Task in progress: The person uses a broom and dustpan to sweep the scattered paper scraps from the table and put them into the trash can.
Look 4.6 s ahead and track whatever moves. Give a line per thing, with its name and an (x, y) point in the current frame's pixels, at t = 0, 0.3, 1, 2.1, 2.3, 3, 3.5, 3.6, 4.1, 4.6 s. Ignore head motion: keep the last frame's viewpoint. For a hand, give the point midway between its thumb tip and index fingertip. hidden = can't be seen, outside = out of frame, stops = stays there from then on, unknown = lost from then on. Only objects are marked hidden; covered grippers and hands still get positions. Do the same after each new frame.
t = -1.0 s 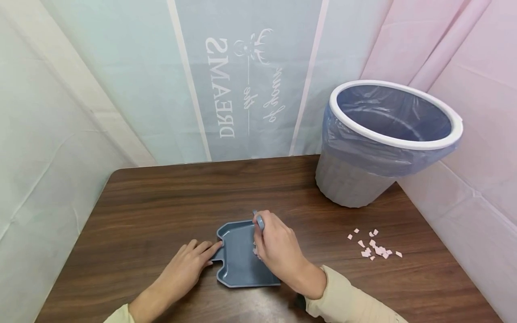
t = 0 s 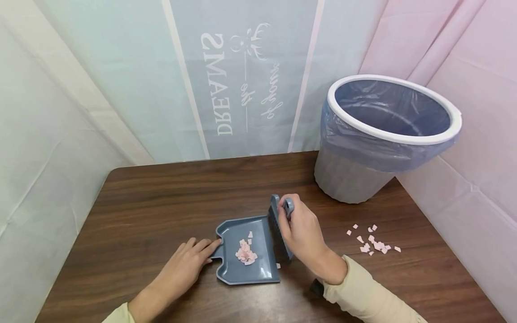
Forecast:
blue-gray plastic dustpan: (246, 250) (243, 250) (240, 248) (235, 252) (236, 252) (237, 251) (237, 251) (237, 250) (239, 244) (244, 227)
blue-gray hand broom with black bristles: (280, 226) (280, 228) (278, 224) (281, 225) (300, 228) (348, 229) (373, 230) stops
pile of pink paper scraps: (246, 253) (242, 253) (240, 251) (237, 254) (237, 254) (237, 254) (237, 254) (237, 253) (239, 246) (245, 230)
left hand: (218, 252) (215, 250) (212, 249) (206, 250) (208, 250) (209, 252) (211, 252) (210, 252) (211, 245) (215, 226)
right hand: (284, 206) (282, 209) (287, 205) (294, 206) (312, 204) (368, 203) (397, 203) stops

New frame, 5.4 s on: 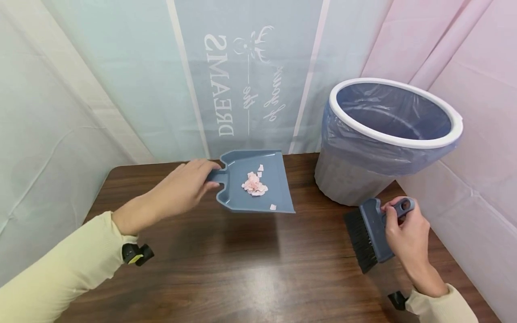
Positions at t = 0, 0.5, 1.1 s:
blue-gray plastic dustpan: (254, 182) (267, 155) (288, 112)
pile of pink paper scraps: (254, 185) (269, 157) (288, 115)
left hand: (221, 178) (233, 148) (252, 103)

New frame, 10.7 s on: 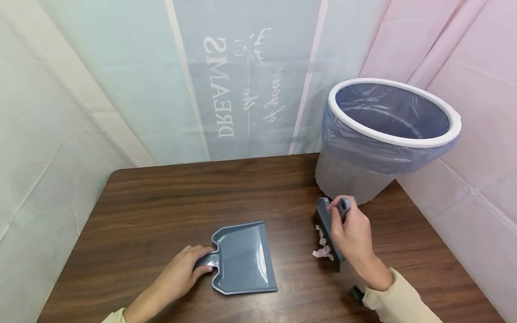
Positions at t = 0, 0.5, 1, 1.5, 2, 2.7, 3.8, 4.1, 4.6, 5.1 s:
blue-gray hand broom with black bristles: (330, 229) (308, 228) (296, 206) (301, 228) (312, 254) (320, 228) (268, 237) (262, 233) (273, 234) (300, 231)
pile of pink paper scraps: (322, 247) (294, 249) (293, 249) (294, 251) (290, 243) (292, 248) (267, 253) (256, 253) (250, 260) (250, 260)
right hand: (340, 206) (320, 202) (302, 208) (310, 226) (319, 241) (329, 211) (270, 228) (263, 228) (281, 215) (311, 209)

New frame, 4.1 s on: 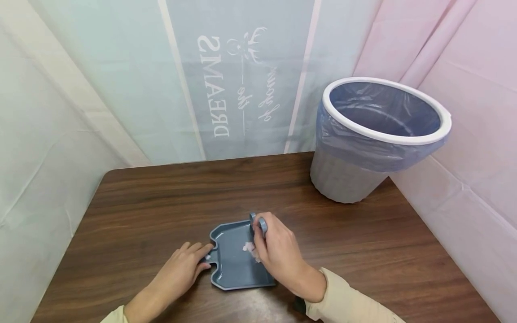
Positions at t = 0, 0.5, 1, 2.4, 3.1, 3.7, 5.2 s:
blue-gray plastic dustpan: (241, 255) (241, 254) (240, 254) (241, 255) (241, 249) (244, 226) (301, 90)
blue-gray hand broom with black bristles: (257, 231) (269, 232) (295, 229) (378, 230) (387, 230) stops
pile of pink paper scraps: (252, 251) (246, 259) (246, 259) (246, 259) (246, 255) (251, 231) (311, 97)
right hand: (258, 226) (276, 213) (305, 207) (401, 203) (412, 203) stops

